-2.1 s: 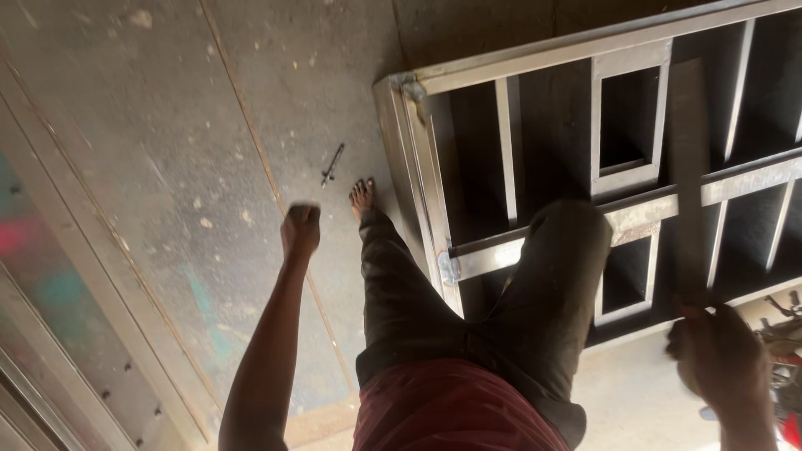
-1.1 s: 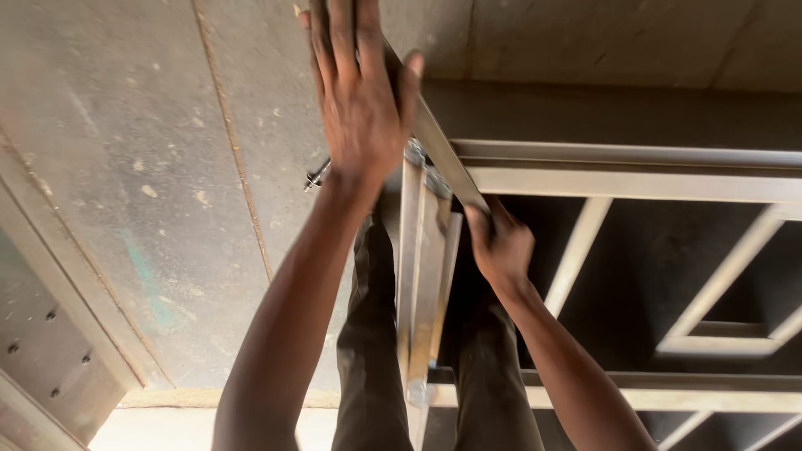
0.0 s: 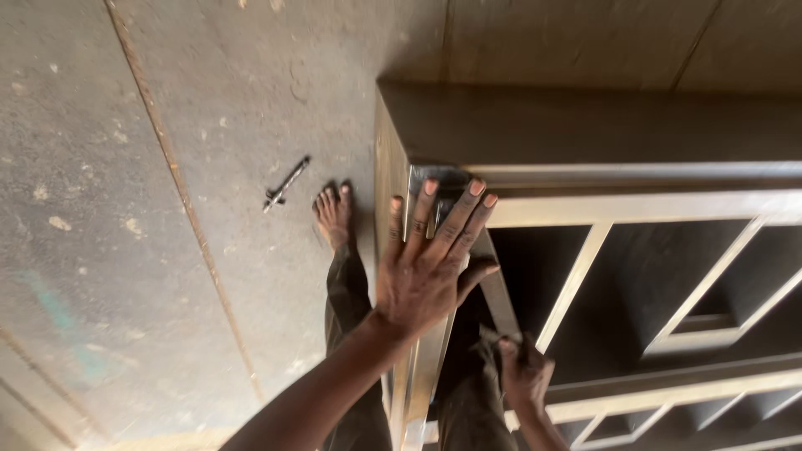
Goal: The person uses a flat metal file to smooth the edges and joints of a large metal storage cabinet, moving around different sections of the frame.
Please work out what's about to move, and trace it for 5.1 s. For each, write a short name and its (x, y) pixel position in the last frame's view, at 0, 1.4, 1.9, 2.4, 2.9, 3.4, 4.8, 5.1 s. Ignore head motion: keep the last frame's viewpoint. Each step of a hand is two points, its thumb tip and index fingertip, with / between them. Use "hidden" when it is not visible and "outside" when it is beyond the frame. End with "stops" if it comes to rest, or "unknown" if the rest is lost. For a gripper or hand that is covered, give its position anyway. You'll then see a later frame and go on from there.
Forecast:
flat metal file with handle: (494, 286) (472, 184) (451, 179) (487, 242) (560, 360) outside (523, 407) (517, 391)
left hand: (490, 214)/(493, 148) (457, 121)/(399, 48) (445, 128)/(388, 53) (499, 173)/(450, 90) (456, 320)/(394, 269) outside/(635, 448) (496, 352)/(535, 353) (497, 341)/(537, 330)
right hand: (508, 314)/(516, 306) (506, 288)/(511, 301) (495, 285)/(503, 306) (499, 283)/(509, 286) (560, 394)/(566, 389) outside/(564, 445) (486, 393)/(473, 378) (482, 395)/(484, 362)

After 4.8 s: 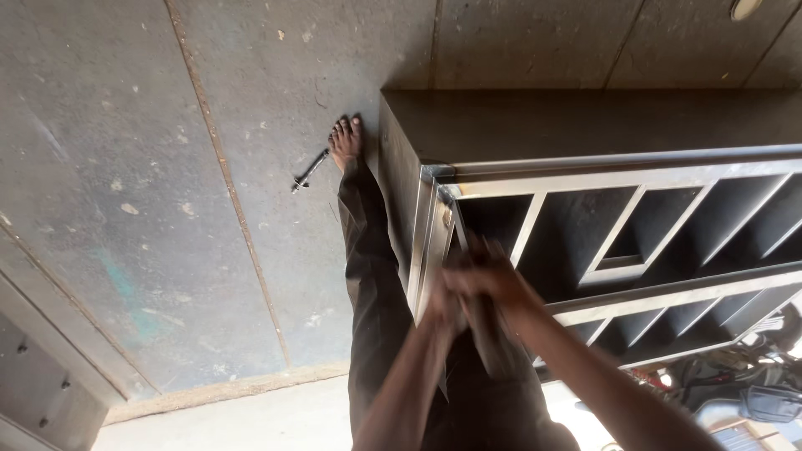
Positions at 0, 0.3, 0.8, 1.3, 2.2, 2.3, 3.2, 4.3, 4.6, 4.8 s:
flat metal file with handle: (474, 282) (470, 273) (467, 244) (507, 298) (485, 257) (478, 258) (470, 270) (515, 243) (468, 214) (477, 228)
left hand: (461, 262)/(480, 262) (461, 254)/(479, 247) (468, 259)/(484, 258) (517, 294)/(524, 285) (478, 232)/(504, 236) (479, 226)/(503, 228) (463, 259)/(474, 256) (477, 292)/(472, 283) (443, 289)/(433, 284) (441, 289)/(430, 289)
right hand: (456, 270)/(450, 268) (454, 275)/(455, 261) (447, 259)/(445, 265) (506, 331)/(506, 325) (478, 254)/(473, 255) (470, 252)/(464, 251) (467, 282)/(463, 268) (528, 248)/(509, 247) (475, 205)/(460, 209) (484, 223)/(473, 223)

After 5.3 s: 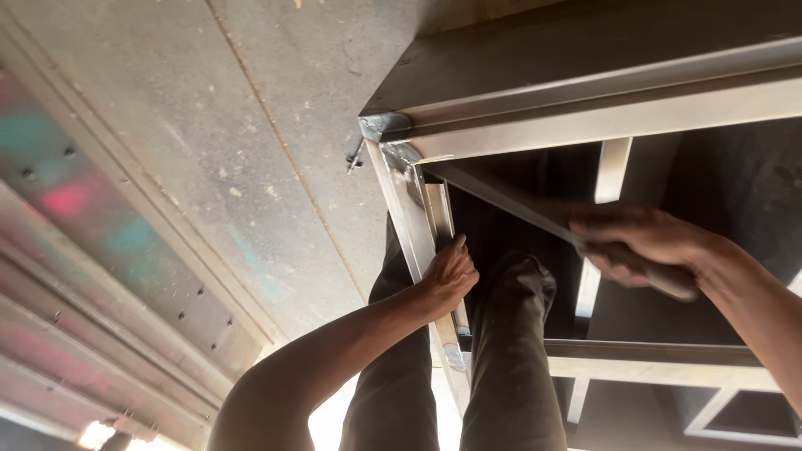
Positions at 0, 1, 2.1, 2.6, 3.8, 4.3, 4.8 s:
flat metal file with handle: (558, 225) (574, 213) (580, 317) (745, 291) hidden (646, 130) (646, 130)
left hand: (448, 278)/(441, 282) (454, 278)/(449, 268) (467, 264)/(457, 274) (464, 247)/(459, 232) (401, 203)/(399, 177) (400, 196)/(398, 184) (396, 193)/(389, 188)
right hand: (576, 220)/(561, 215) (586, 222)/(563, 218) (562, 371)/(585, 343) (668, 290)/(683, 299) (506, 234)/(513, 220) (451, 183)/(441, 209) (433, 176)/(420, 201)

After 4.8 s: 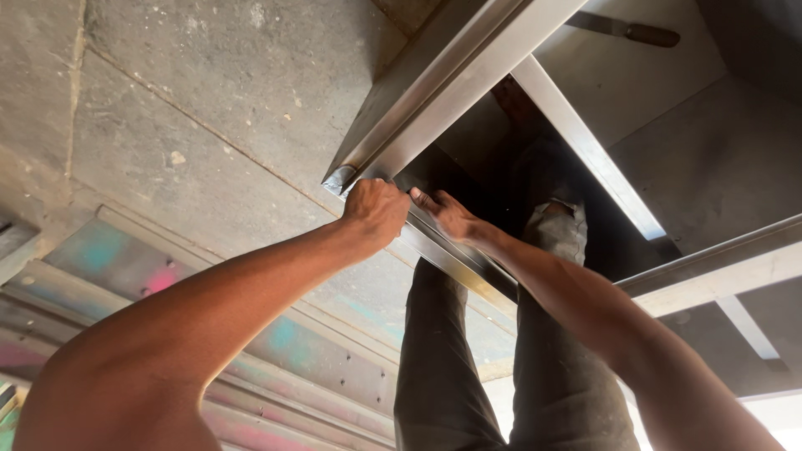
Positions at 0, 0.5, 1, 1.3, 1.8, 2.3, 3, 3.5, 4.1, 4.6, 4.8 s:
left hand: (390, 221)/(381, 221) (392, 225)/(386, 216) (402, 223)/(387, 212) (396, 224)/(388, 213) (373, 237)/(371, 216) (440, 318)/(421, 301) (413, 248)/(416, 211) (415, 237)/(414, 211) (432, 294)/(448, 290) (428, 318)/(442, 314) (439, 315)/(452, 311)
right hand: (417, 191)/(433, 212) (417, 193)/(429, 200) (410, 193)/(430, 212) (408, 196)/(422, 212) (410, 219)/(412, 204) (392, 238)/(410, 207) (376, 209)/(396, 199) (383, 198)/(407, 184) (417, 238)/(436, 195) (406, 235)/(434, 219) (405, 242)/(430, 209)

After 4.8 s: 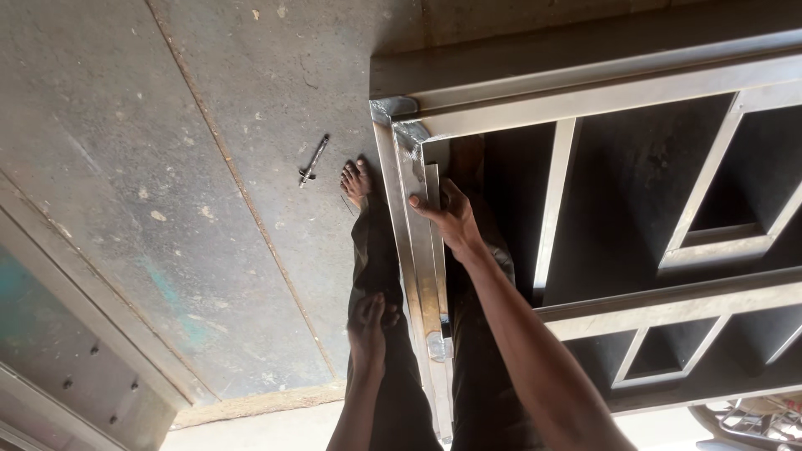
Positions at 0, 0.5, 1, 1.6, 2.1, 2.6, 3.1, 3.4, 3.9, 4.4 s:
flat metal file with handle: hidden hidden hidden (601, 257) (479, 221) (471, 275) (629, 265) (752, 229) outside outside
left hand: (379, 294)/(384, 295) (419, 257)/(376, 239) (437, 219)/(372, 211) (448, 205)/(380, 196) (443, 207)/(375, 199) (201, 296)/(193, 283) (441, 36)/outside outside unknown
right hand: (409, 202)/(425, 186) (500, 191)/(515, 169) (585, 148)/(587, 148) (594, 308)/(588, 308) (484, 243)/(487, 206) (482, 362)/(492, 326) (657, 372)/(645, 357) (767, 373)/(736, 355) outside outside

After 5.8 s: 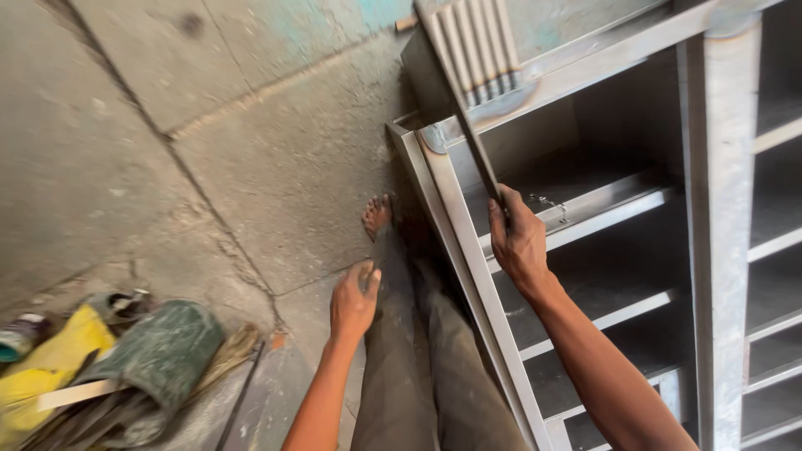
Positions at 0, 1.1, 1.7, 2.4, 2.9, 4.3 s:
flat metal file with handle: (471, 135) (466, 123) (473, 187) (447, 112) (456, 138) (479, 191)
left hand: (378, 272)/(368, 264) (381, 230)/(371, 227) (467, 125)/(426, 82) (433, 76)/(401, 49) unknown
right hand: (494, 204)/(497, 188) (492, 175)/(492, 172) (497, 224)/(500, 235) (482, 176)/(489, 195) (490, 187)/(495, 196) (499, 227)/(496, 219)

